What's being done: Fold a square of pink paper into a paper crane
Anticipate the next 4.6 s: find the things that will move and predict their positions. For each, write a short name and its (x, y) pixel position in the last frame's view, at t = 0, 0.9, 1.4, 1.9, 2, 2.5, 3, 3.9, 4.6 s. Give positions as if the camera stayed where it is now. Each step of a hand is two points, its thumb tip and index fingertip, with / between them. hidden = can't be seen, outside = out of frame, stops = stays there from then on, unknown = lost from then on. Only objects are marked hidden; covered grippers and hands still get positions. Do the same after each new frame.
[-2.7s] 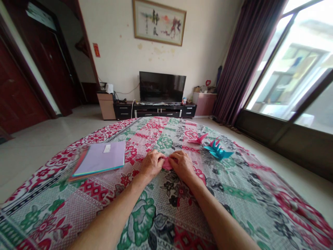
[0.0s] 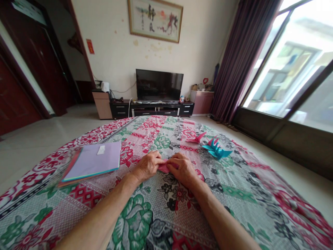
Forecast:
left hand: (160, 162)/(168, 164) (158, 161)/(164, 162) (155, 162)/(163, 164) (155, 156)/(161, 156) (158, 158)/(163, 159) (155, 162)/(162, 163) (155, 160)/(161, 160) (156, 160)/(160, 163) (166, 161)/(167, 162)

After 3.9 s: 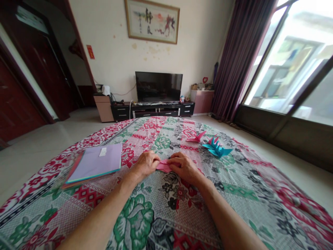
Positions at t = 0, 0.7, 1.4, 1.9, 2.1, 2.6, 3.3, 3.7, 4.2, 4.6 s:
partly folded pink paper: (164, 167) (166, 168) (172, 166) (170, 167) (170, 167) (171, 166) (172, 166) (172, 166) (170, 167) (169, 167)
left hand: (157, 161)/(160, 163) (166, 161)/(167, 162) (167, 163)/(167, 167) (167, 163)/(167, 165) (166, 163)/(167, 165) (165, 163)/(164, 169) (164, 164)/(165, 168) (165, 164)/(166, 165) (165, 163)/(170, 161) (165, 164)/(171, 161)
right hand: (172, 165)/(166, 162) (171, 166)/(165, 163) (178, 161)/(174, 159) (177, 162)/(171, 163) (180, 164)/(171, 164) (180, 158)/(175, 153) (191, 153)/(185, 151) (186, 161)/(180, 162) (174, 160)/(171, 162) (173, 160)/(172, 162)

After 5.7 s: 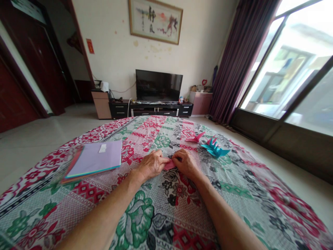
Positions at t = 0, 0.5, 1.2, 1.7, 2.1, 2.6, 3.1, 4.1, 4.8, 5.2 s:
partly folded pink paper: (170, 165) (170, 165) (169, 165) (169, 164) (169, 164) (168, 164) (166, 162) (167, 155) (165, 145) (164, 146)
left hand: (167, 163)/(170, 164) (165, 162)/(169, 165) (165, 162)/(169, 163) (164, 164)/(167, 164) (163, 164)/(166, 163) (163, 163)/(166, 163) (161, 163)/(165, 155) (160, 150)/(164, 146) (165, 149)/(164, 154) (159, 149)/(158, 153)
right hand: (175, 158)/(172, 160) (174, 158)/(172, 160) (172, 158)/(172, 159) (174, 158)/(173, 160) (176, 156)/(172, 158) (171, 157)/(171, 159) (173, 163)/(170, 159) (173, 152)/(171, 152) (168, 150)/(169, 151) (175, 151)/(174, 146)

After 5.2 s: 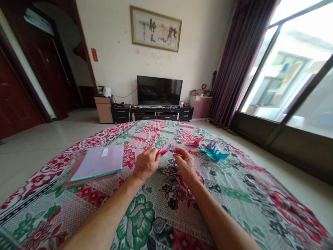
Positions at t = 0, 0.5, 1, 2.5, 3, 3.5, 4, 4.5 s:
partly folded pink paper: (164, 150) (169, 167) (168, 168) (165, 167) (168, 167) stops
left hand: (159, 153)/(159, 157) (164, 168)/(164, 169) (165, 170)/(165, 173) unknown
right hand: (175, 155)/(174, 150) (177, 168)/(170, 168) (172, 175)/(168, 171) (171, 166)/(171, 170) (176, 164)/(172, 167) (175, 168)/(173, 170) (176, 169)/(172, 170) (166, 168)/(171, 170)

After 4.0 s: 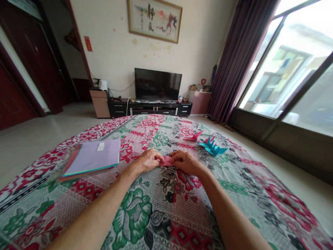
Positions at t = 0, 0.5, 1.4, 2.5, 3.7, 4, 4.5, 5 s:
partly folded pink paper: (167, 161) (166, 160) (166, 161) (165, 161) (170, 148) (167, 149) (167, 159) (166, 163)
right hand: (174, 163)/(170, 164) (164, 162)/(168, 164) (172, 162)/(169, 164) (173, 163)/(169, 161) (169, 149)/(170, 150) (165, 151)/(166, 152) (175, 160)/(167, 155) (172, 166)/(163, 160)

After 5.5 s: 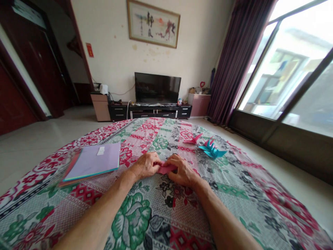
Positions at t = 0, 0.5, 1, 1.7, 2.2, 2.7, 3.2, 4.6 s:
right hand: (170, 173)/(163, 168) (170, 172)/(165, 171) (166, 167)/(164, 161) (170, 167)/(165, 159) (169, 159)/(164, 159) (172, 167)/(166, 166) (170, 168)/(165, 168) (169, 164)/(170, 170)

